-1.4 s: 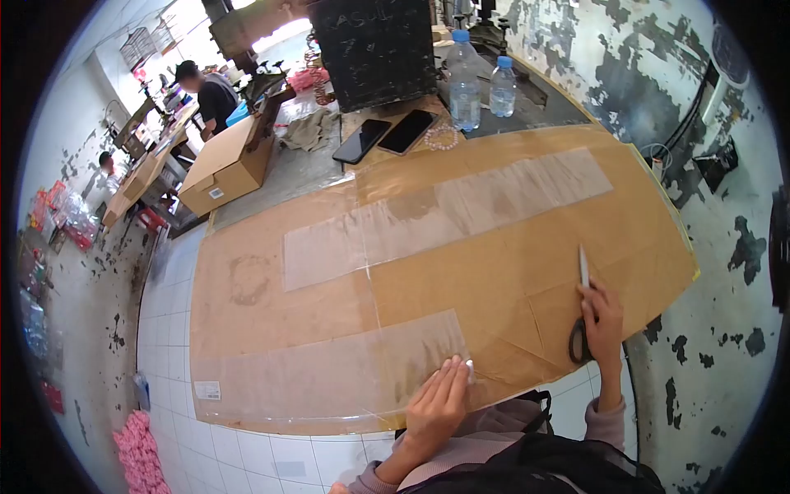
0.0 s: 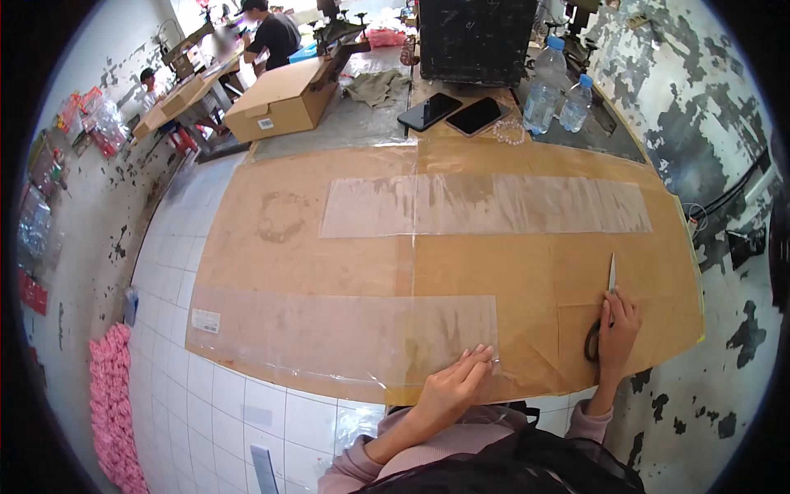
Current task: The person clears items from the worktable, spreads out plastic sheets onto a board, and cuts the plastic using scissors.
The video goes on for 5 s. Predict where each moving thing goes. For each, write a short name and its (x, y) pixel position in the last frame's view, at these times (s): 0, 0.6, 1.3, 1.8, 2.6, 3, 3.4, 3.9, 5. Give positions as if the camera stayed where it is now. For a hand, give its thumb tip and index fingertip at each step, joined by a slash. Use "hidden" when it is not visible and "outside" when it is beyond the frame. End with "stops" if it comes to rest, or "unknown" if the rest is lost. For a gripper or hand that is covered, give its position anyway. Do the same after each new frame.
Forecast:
black-handled scissors: (609, 309) (609, 309) (609, 309) (608, 313) (559, 355) (551, 352) (551, 353) (549, 351) (636, 294)
clear plastic sheet with white label: (346, 341) (381, 317) (386, 321) (399, 300) (396, 302) (395, 302) (396, 302) (396, 302) (405, 304)
left hand: (484, 372)/(487, 363) (500, 351)/(503, 333) (496, 359)/(489, 285) (488, 275)/(516, 268) (502, 282)/(511, 276) (503, 282)/(510, 277) (502, 282)/(509, 278) (503, 280)/(509, 275) (518, 263)/(502, 289)
right hand: (610, 303)/(613, 293) (513, 343)/(508, 346) (521, 352)/(524, 346) (602, 332)/(616, 316) (549, 393)/(552, 378) (543, 388)/(548, 374) (544, 386)/(548, 375) (541, 386)/(546, 377) (549, 306)/(550, 293)

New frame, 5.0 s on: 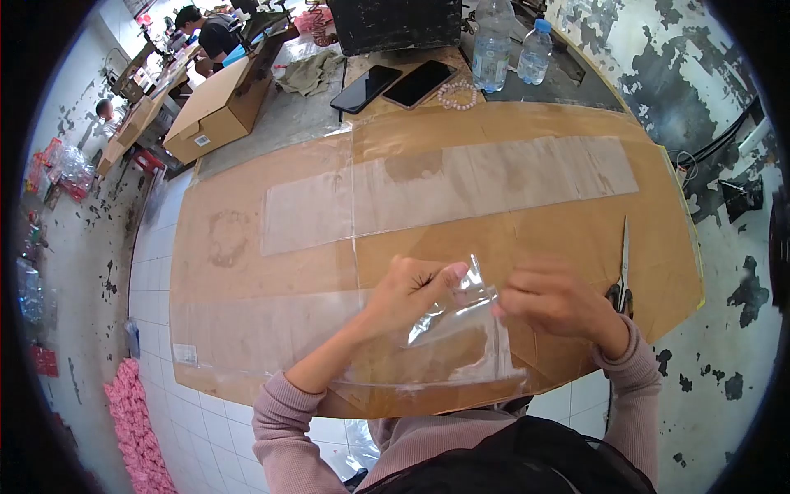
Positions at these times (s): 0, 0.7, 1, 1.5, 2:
clear plastic sheet with white label: (336, 333) (354, 309) (357, 313) (356, 308) (358, 301)
thin clear plastic strip: hidden (554, 352) (534, 386) (527, 401) hidden
left hand: (464, 268)/(451, 296) (496, 229)/(477, 253) (497, 227)/(482, 251) (530, 316)/(522, 307) (534, 286)/(524, 279)
right hand: (508, 315)/(507, 302) (566, 366)/(575, 317) (526, 339)/(517, 325) (530, 327)/(536, 328) (507, 353)/(510, 352)

